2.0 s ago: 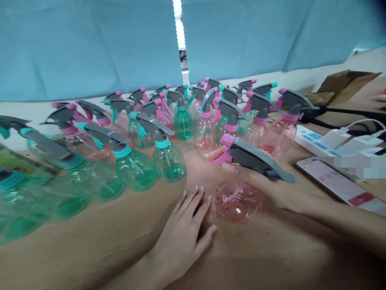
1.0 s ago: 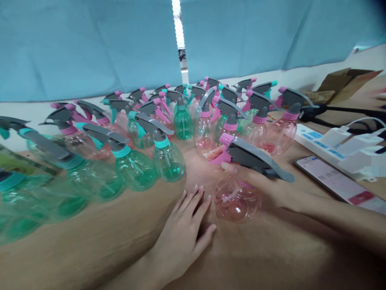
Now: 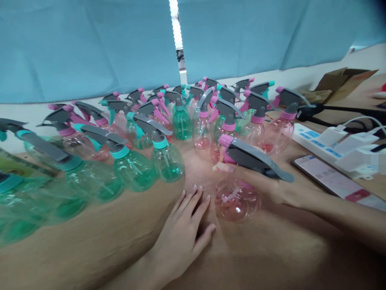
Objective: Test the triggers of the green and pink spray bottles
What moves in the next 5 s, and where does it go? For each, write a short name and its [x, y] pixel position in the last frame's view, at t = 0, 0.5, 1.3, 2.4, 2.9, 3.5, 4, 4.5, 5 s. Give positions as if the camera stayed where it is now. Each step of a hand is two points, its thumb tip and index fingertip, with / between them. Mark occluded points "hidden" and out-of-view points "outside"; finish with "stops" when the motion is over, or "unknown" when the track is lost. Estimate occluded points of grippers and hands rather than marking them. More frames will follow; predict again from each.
pink spray bottle: [238, 186] [238, 186] [242, 188] [200, 150] [195, 146] [196, 143] stops
pink spray bottle: [228, 131] [228, 131] [228, 131] [228, 131] [228, 131] [228, 131] [229, 135] [274, 164] [277, 165]
left hand: [212, 225]/[211, 197] [212, 225]/[210, 198] [212, 223]/[211, 198] [210, 223]/[208, 200] [210, 223]/[209, 200] [205, 217]/[207, 198] [202, 211]/[205, 196] stops

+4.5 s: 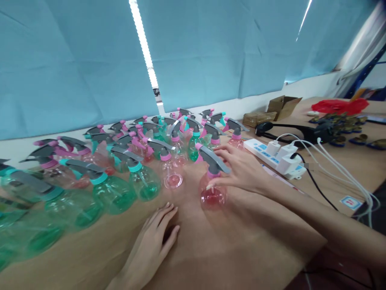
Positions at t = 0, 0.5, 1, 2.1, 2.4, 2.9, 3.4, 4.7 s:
pink spray bottle: [213, 180] [212, 180] [197, 186] [192, 180] [193, 183] [192, 183] stops
left hand: [176, 226]/[178, 211] [177, 226]/[179, 210] [189, 222]/[190, 207] stops
right hand: [207, 188]/[211, 161] [198, 169]/[196, 161] [180, 176]/[189, 177] [182, 167]/[191, 176] [185, 170]/[187, 176] [187, 171]/[194, 176] [187, 171]/[195, 174] [182, 169]/[195, 176]

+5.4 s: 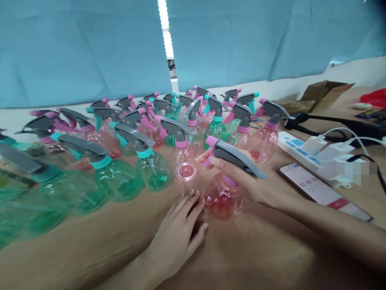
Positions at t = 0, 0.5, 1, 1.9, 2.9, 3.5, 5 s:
right hand: [213, 162]/[222, 171] [214, 162]/[220, 171] [214, 162]/[222, 172] [216, 164]/[219, 170] [218, 165]/[223, 169] [216, 163]/[214, 168] [224, 170]/[232, 170]

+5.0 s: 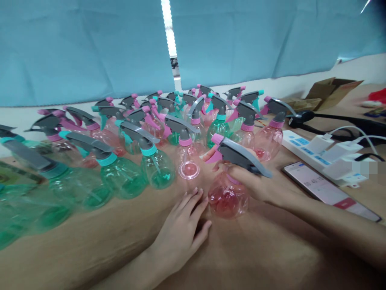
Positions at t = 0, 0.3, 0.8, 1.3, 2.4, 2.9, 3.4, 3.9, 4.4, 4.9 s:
pink spray bottle: [231, 181] [231, 181] [232, 181] hidden [231, 182] [231, 182] [232, 182] [233, 183] [234, 186] [229, 170]

